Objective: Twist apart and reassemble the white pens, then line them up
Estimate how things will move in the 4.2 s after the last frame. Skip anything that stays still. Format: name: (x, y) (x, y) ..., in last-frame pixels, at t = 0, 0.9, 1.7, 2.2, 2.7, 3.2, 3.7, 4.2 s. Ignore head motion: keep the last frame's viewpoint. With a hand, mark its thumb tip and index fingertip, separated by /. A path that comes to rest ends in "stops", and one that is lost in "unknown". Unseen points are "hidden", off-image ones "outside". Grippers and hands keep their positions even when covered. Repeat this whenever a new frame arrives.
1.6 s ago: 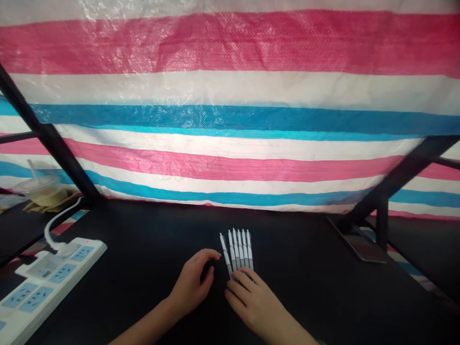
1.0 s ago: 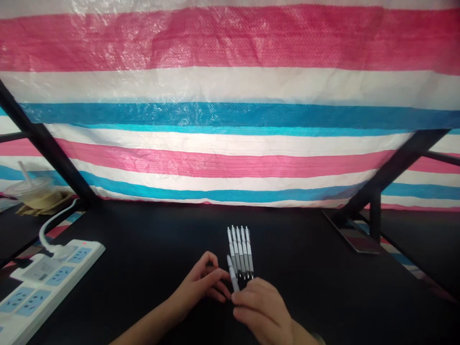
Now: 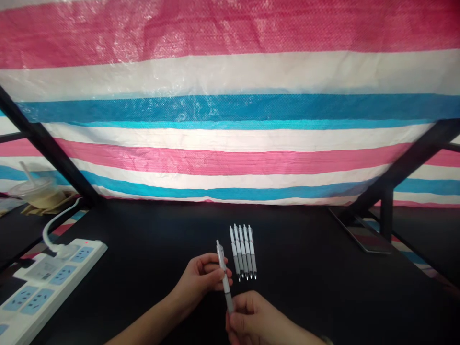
white pen with grey grip: (226, 281) (223, 277) (223, 275) (222, 274) (216, 270) (219, 275) (224, 276) (226, 278)
left hand: (228, 270)/(227, 263) (222, 261)/(222, 252) (221, 260)/(221, 252) (221, 257)/(220, 251) (208, 244)/(207, 238) (214, 252)/(213, 247) (224, 266)/(223, 262) (224, 266)/(226, 262)
right hand: (224, 322)/(227, 324) (231, 304)/(229, 309) (230, 304)/(228, 308) (228, 310)/(227, 318) (228, 321)/(238, 316) (230, 321)/(238, 318) (229, 320)/(237, 316) (233, 294)/(229, 316)

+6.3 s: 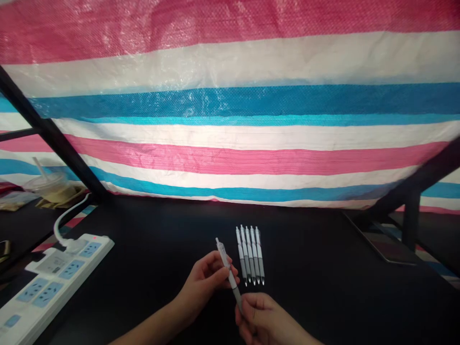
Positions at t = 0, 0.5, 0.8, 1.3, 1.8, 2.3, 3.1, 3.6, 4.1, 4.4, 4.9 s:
white pen with grey grip: (231, 277) (229, 281) (227, 283) (227, 282) (226, 282) (223, 278) (229, 257) stops
white pen with grey grip: (241, 256) (241, 256) (241, 256) (241, 256) (241, 256) (241, 256) (241, 256) (239, 260) (260, 262) (235, 297) (224, 280)
left hand: (229, 267)/(231, 262) (231, 269)/(222, 235) (227, 264)/(221, 238) (227, 263)/(219, 237) (227, 265)/(220, 240) (224, 259)/(218, 234) (227, 247)/(228, 226) (226, 284)/(245, 281) (226, 264)/(230, 253) (227, 259)/(228, 257) (220, 258)/(221, 253)
right hand: (238, 295)/(238, 320) (242, 302)/(224, 307) (242, 300)/(223, 305) (242, 303)/(224, 305) (241, 305)/(224, 307) (247, 344)/(223, 317) (244, 288)/(233, 285) (244, 297)/(233, 300) (285, 293)/(284, 300) unknown

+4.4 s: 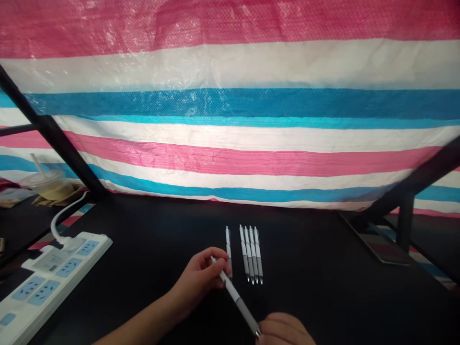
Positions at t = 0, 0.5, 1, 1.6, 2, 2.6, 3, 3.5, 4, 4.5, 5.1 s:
white pen with grey grip: (234, 295) (223, 279) (228, 284) (228, 284) (230, 286) (227, 282) stops
left hand: (226, 259)/(227, 256) (219, 257)/(220, 253) (224, 263)/(222, 259) (225, 267)/(223, 263) (225, 265)/(223, 263) (222, 258)/(221, 256) (221, 255)/(220, 253) (220, 253)/(219, 251) (218, 252)/(217, 251) (208, 240)/(208, 242) (215, 248)/(213, 251)

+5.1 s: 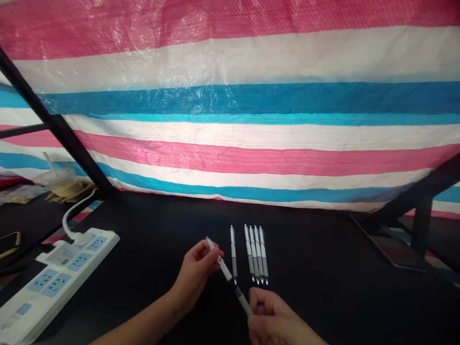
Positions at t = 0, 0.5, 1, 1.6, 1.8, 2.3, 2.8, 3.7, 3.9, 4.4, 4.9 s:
left hand: (220, 247)/(218, 250) (231, 262)/(226, 262) (225, 254)/(222, 255) (227, 254)/(224, 255) (226, 255)/(223, 256) (227, 256)/(223, 257) (229, 256)/(230, 250) (231, 253)/(225, 242) (230, 253)/(224, 238) (230, 252)/(224, 241) (228, 250)/(222, 239)
right hand: (248, 324)/(253, 311) (244, 310)/(253, 312) (246, 291)/(249, 307) (247, 293)/(248, 304) (248, 288)/(245, 306) (247, 292)/(249, 317) (248, 292)/(237, 312) (252, 292)/(233, 299) stops

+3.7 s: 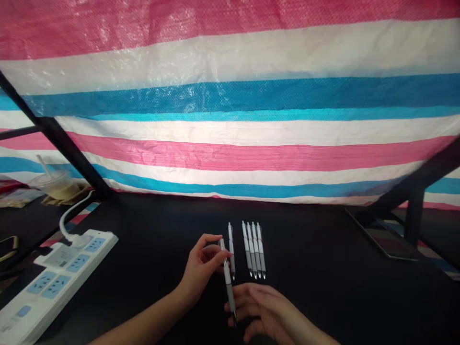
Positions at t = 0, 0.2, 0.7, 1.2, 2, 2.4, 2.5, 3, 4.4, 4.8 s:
white pen with grey grip: (228, 280) (228, 278) (227, 279) (226, 275) (227, 252) (228, 251) (229, 250) (227, 248) stops
white pen with grey grip: (247, 249) (247, 249) (247, 249) (247, 249) (247, 249) (247, 249) (247, 249) (246, 258) (231, 276) (234, 276)
left hand: (228, 250)/(222, 240) (228, 250)/(221, 236) (227, 249)/(221, 239) (225, 247)/(220, 236) (232, 233)/(226, 220) (231, 266)/(241, 252) (233, 274)/(245, 260) (235, 275)/(242, 256) (222, 246)/(226, 247) (224, 246)/(226, 248)
right hand: (249, 286)/(231, 294) (249, 287)/(231, 294) (247, 287)/(231, 294) (249, 288)/(232, 294) (244, 299)/(237, 301) (255, 284)/(237, 269) (251, 282)/(237, 271) (246, 287)/(239, 288) (241, 293)/(227, 305) (235, 302)/(237, 318)

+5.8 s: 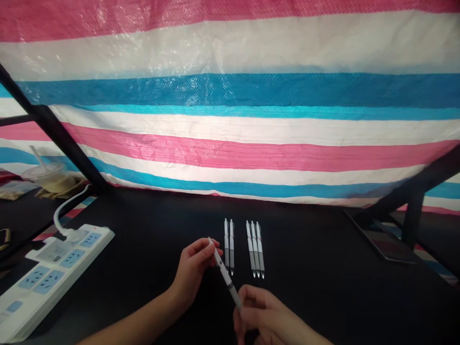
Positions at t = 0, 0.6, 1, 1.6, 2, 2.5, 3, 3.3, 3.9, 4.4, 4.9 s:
left hand: (216, 243)/(218, 245) (216, 241)/(217, 244) (206, 231)/(208, 235) (201, 227)/(203, 230) (219, 250)/(217, 252) stops
right hand: (238, 302)/(237, 306) (239, 313)/(247, 307) (243, 320)/(249, 306) (243, 322)/(248, 307) (238, 314)/(247, 307) (241, 289)/(236, 310) (238, 300)/(240, 308) (240, 295)/(236, 310) (241, 294)/(240, 315) (241, 288)/(239, 326) (241, 287)/(236, 320)

